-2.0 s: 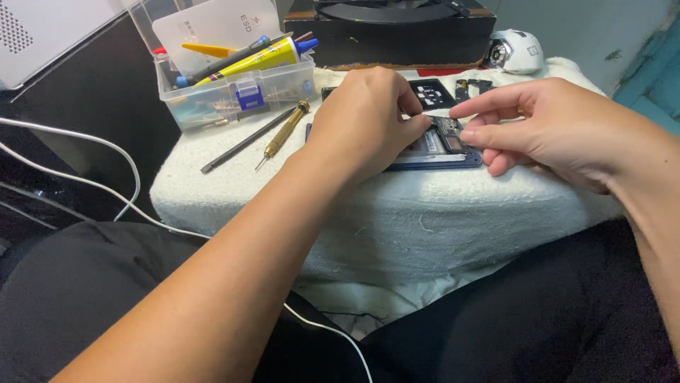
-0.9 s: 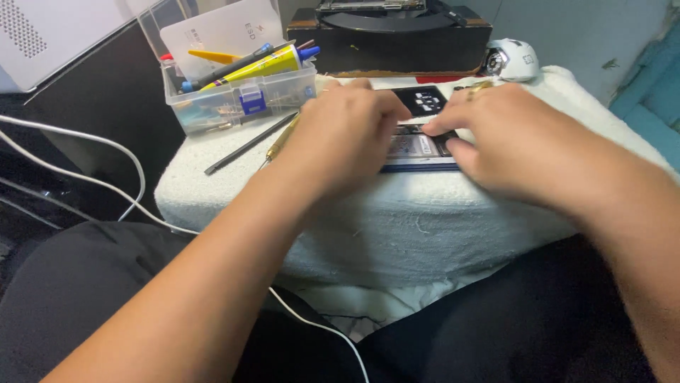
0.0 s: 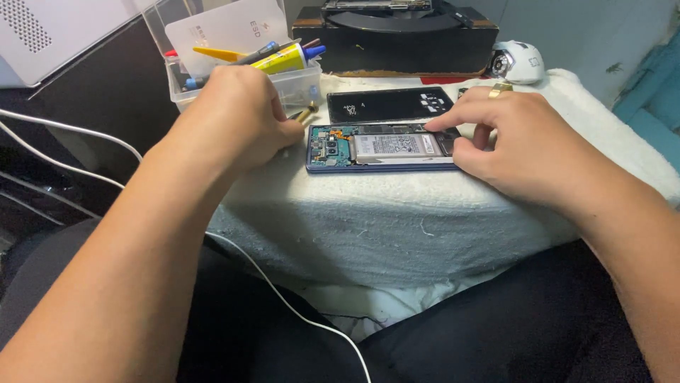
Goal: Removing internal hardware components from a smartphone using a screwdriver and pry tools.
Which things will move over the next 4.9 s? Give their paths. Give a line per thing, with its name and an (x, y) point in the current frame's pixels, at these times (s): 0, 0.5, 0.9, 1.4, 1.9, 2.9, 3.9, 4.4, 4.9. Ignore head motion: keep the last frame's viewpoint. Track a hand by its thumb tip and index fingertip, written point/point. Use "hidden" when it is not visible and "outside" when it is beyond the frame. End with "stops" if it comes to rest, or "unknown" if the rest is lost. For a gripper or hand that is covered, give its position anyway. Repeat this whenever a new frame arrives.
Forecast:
gold precision screwdriver: (296, 121) (337, 39) (342, 49) (362, 58) (386, 77) (386, 79) (378, 60) (382, 59) (401, 63)
left hand: (297, 129)/(283, 141) (342, 61)/(340, 42) (346, 68)/(344, 50) (369, 52)/(357, 50) (395, 74)/(382, 64) (394, 79)/(384, 66) (386, 69)/(363, 25) (391, 79)/(374, 5) (406, 82)/outside
right hand: (463, 142)/(428, 135) (459, 143)/(425, 132) (464, 145)/(428, 135) (444, 133)/(425, 117) (429, 122)/(433, 124) (428, 129)/(437, 125) (426, 154)/(439, 159) stops

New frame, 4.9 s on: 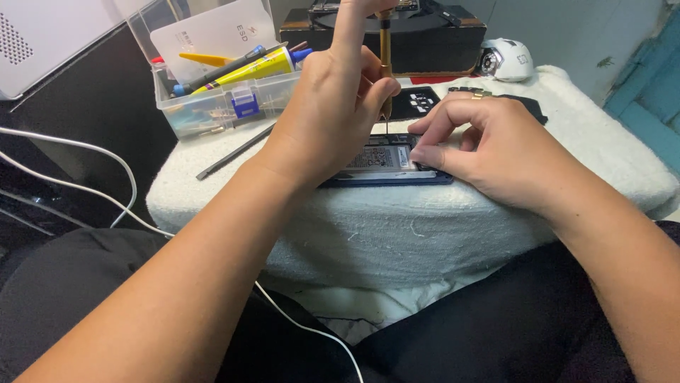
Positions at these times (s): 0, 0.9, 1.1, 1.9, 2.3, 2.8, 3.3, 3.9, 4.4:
left hand: (392, 84)/(385, 1) (381, 87)/(414, 4) (394, 89)/(402, 5) (379, 82)/(395, 1) (403, 85)/(403, 6) (382, 80)/(406, 2) (395, 84)/(408, 4) (396, 86)/(409, 6) (386, 70)/outside

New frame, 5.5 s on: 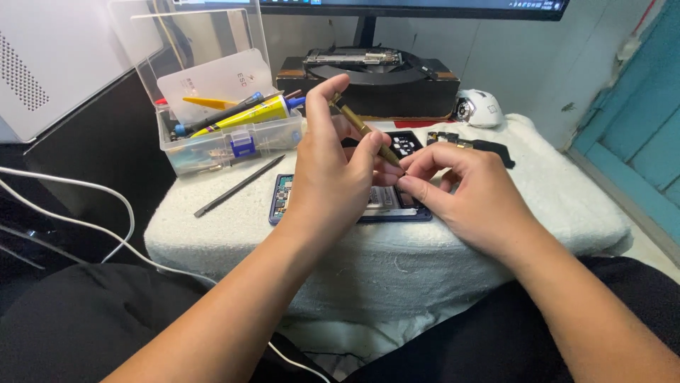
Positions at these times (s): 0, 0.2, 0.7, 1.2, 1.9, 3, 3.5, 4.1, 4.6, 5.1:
gold precision screwdriver: (369, 135) (371, 137) (374, 137) (374, 122) (357, 112) (394, 126) (399, 125) (396, 123) (401, 126) (401, 128)
left hand: (376, 133)/(350, 82) (374, 134)/(350, 82) (381, 136)/(360, 76) (380, 132)/(362, 60) (364, 114)/(349, 60) (397, 135)/(397, 78) (402, 137)/(412, 79) (399, 136)/(406, 77) (398, 137)/(415, 76) (398, 144)/(415, 80)
right hand: (403, 185)/(410, 191) (401, 187)/(407, 191) (401, 189)/(410, 195) (389, 196)/(400, 168) (411, 181)/(398, 175) stops

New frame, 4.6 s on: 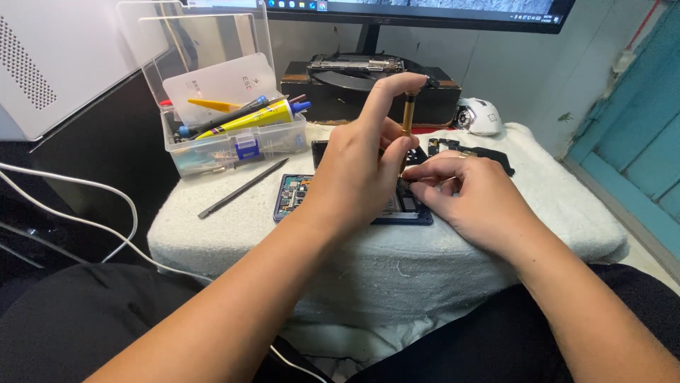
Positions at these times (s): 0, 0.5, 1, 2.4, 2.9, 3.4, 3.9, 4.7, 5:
gold precision screwdriver: (406, 133) (406, 134) (318, 103) (375, 137) (376, 139) (378, 140) (377, 138) (399, 138) (410, 147)
left hand: (403, 144)/(420, 85) (402, 150)/(420, 88) (326, 114)/(316, 72) (371, 133)/(359, 103) (375, 133)/(362, 106) (377, 135)/(366, 105) (380, 133)/(363, 103) (408, 145)/(404, 90) (415, 155)/(418, 98)
right hand: (415, 189)/(403, 182) (413, 188)/(402, 184) (414, 189)/(400, 181) (416, 173)/(412, 174) (416, 173)/(416, 176) (416, 178)/(416, 180) (416, 178)/(417, 180) (420, 187)/(412, 175) (421, 187)/(415, 175)

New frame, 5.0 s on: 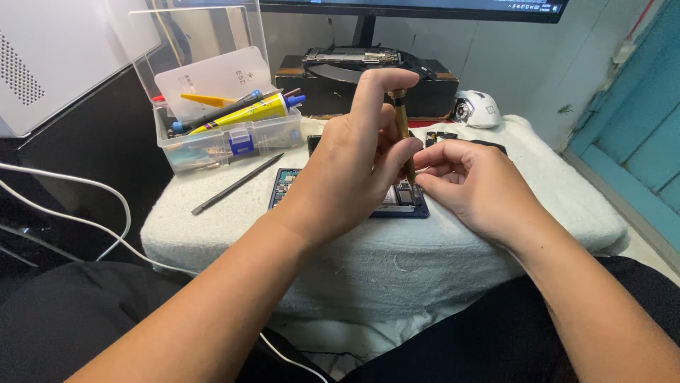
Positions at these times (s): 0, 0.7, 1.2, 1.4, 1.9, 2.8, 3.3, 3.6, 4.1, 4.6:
gold precision screwdriver: (405, 138) (427, 141) (431, 141) (430, 141) (430, 150) (430, 145) (434, 142) (430, 141) stops
left hand: (410, 146)/(412, 88) (435, 155)/(457, 96) (418, 156)/(464, 87) (430, 159)/(463, 98) (440, 165)/(465, 100) (434, 162)/(460, 98) (438, 152)/(465, 96) (432, 155)/(459, 95) (429, 160)/(458, 95) (444, 163)/(455, 94)
right hand: (417, 180)/(411, 169) (417, 180)/(415, 180) (417, 182)/(402, 167) (413, 182)/(431, 188) (413, 194)/(393, 171) (409, 194)/(384, 175) (417, 197)/(386, 167) (419, 193)/(391, 172) (419, 197)/(411, 187) (420, 195)/(391, 177)

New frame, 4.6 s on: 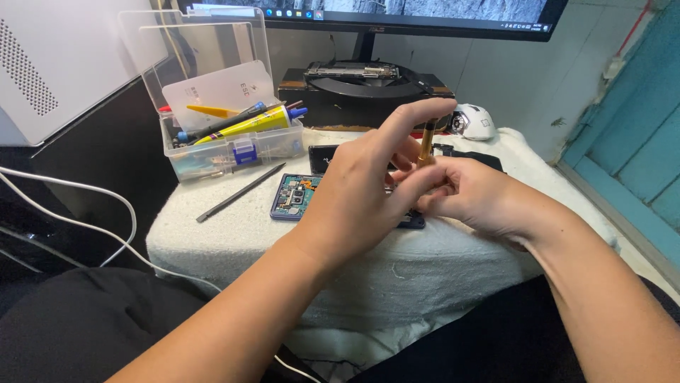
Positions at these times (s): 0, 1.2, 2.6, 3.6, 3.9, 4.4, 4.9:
gold precision screwdriver: (424, 157) (375, 145) (379, 144) (383, 144) (383, 136) (404, 150) (406, 150)
left hand: (439, 174)/(449, 110) (381, 136)/(356, 103) (383, 135)/(363, 96) (387, 138)/(375, 97) (387, 130)/(374, 84) (409, 151)/(402, 103) (410, 148)/(406, 102)
right hand: (416, 205)/(388, 187) (411, 192)/(410, 193) (412, 191)/(416, 193) (413, 193)/(420, 194) (416, 195)/(411, 174) stops

